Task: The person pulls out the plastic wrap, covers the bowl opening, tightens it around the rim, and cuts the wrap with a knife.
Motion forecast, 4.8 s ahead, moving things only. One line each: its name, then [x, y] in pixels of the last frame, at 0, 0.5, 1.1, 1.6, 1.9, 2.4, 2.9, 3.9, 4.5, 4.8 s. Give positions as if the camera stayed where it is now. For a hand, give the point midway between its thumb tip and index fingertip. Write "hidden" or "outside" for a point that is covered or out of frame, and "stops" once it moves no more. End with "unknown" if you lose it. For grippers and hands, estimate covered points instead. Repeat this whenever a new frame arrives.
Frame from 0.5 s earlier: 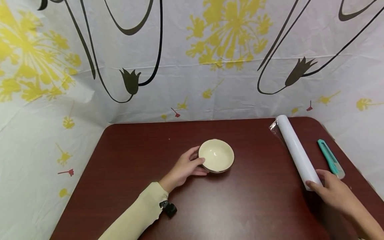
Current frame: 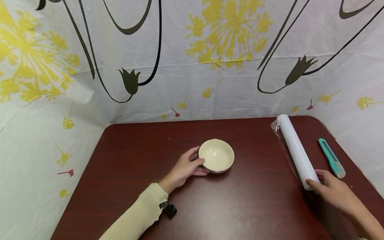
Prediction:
cream ceramic bowl: [216, 156] [218, 158] [219, 161] [219, 163] [220, 165] [223, 170] [227, 175] [228, 177] stops
roll of plastic wrap: [295, 152] [291, 153] [281, 152] [267, 152] [260, 152] [251, 151] [242, 150] [230, 146] [227, 140] [224, 139]
left hand: [207, 153] [208, 155] [209, 158] [209, 160] [210, 161] [213, 166] [216, 171] stops

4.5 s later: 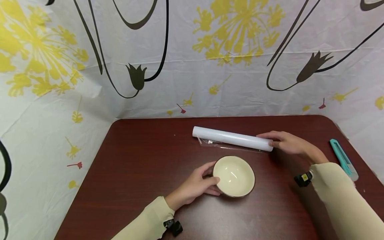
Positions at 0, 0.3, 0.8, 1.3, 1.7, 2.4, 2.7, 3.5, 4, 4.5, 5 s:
roll of plastic wrap: [233, 139] [230, 137] [224, 136] [222, 135] [222, 135] [222, 135] [222, 135] [222, 135] [222, 136] stops
left hand: [223, 171] [223, 170] [221, 169] [218, 166] [201, 150] [198, 142] [198, 139] [198, 137] stops
right hand: [266, 140] [263, 136] [258, 132] [255, 131] [254, 130] [254, 130] [253, 128] [251, 142] [254, 137] [244, 142] [233, 143]

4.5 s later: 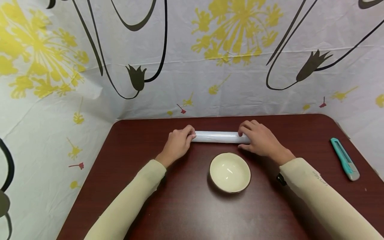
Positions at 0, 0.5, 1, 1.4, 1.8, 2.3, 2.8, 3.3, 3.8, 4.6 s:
roll of plastic wrap: [222, 137] [222, 139] [222, 139] [223, 143] [223, 142] [224, 143] [226, 143] [226, 145] [227, 145] [224, 137]
left hand: [198, 135] [199, 134] [200, 133] [200, 132] [200, 129] [200, 125] [200, 124] [200, 123] [199, 121] [196, 113]
right hand: [244, 141] [233, 142] [233, 140] [236, 138] [236, 135] [237, 131] [243, 130] [252, 128] [263, 126] [268, 113]

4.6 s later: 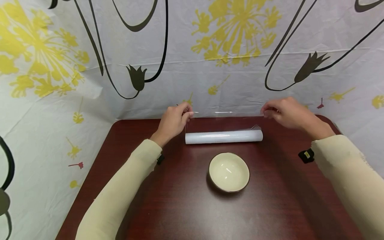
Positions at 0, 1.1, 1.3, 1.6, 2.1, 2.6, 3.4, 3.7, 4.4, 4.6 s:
roll of plastic wrap: [224, 137] [224, 137] [224, 137] [225, 138] [225, 140] [225, 144] [226, 148] stops
left hand: [196, 113] [195, 96] [195, 93] [195, 90] [194, 89] [191, 104] [186, 137] [186, 151] [185, 176] [186, 185]
right hand: [267, 113] [273, 98] [275, 95] [277, 91] [283, 90] [293, 105] [305, 135] [308, 148] [311, 184] [310, 194]

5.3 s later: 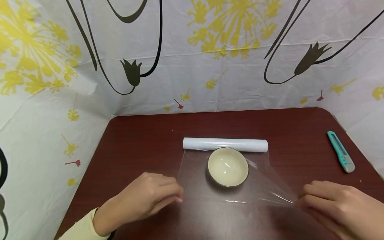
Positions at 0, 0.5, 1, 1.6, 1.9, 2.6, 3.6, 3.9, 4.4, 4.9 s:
left hand: [186, 200] [186, 206] [188, 209] [187, 210] [189, 208] [192, 204] [197, 192] [197, 196] [192, 203] [190, 208]
right hand: [304, 212] [298, 219] [293, 221] [288, 222] [285, 221] [277, 214] [264, 195] [261, 197] [266, 205] [268, 207]

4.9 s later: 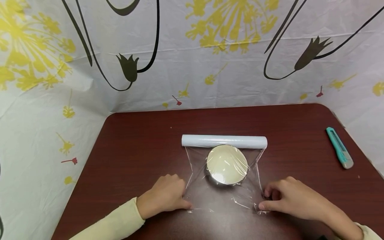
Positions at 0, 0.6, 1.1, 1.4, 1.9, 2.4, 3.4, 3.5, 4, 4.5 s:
left hand: [189, 206] [187, 202] [188, 190] [188, 184] [188, 176] [191, 170] [197, 158] [198, 156] [199, 158] [202, 160]
right hand: [267, 204] [274, 205] [273, 194] [272, 188] [270, 181] [266, 173] [254, 159] [254, 159] [253, 160] [253, 162]

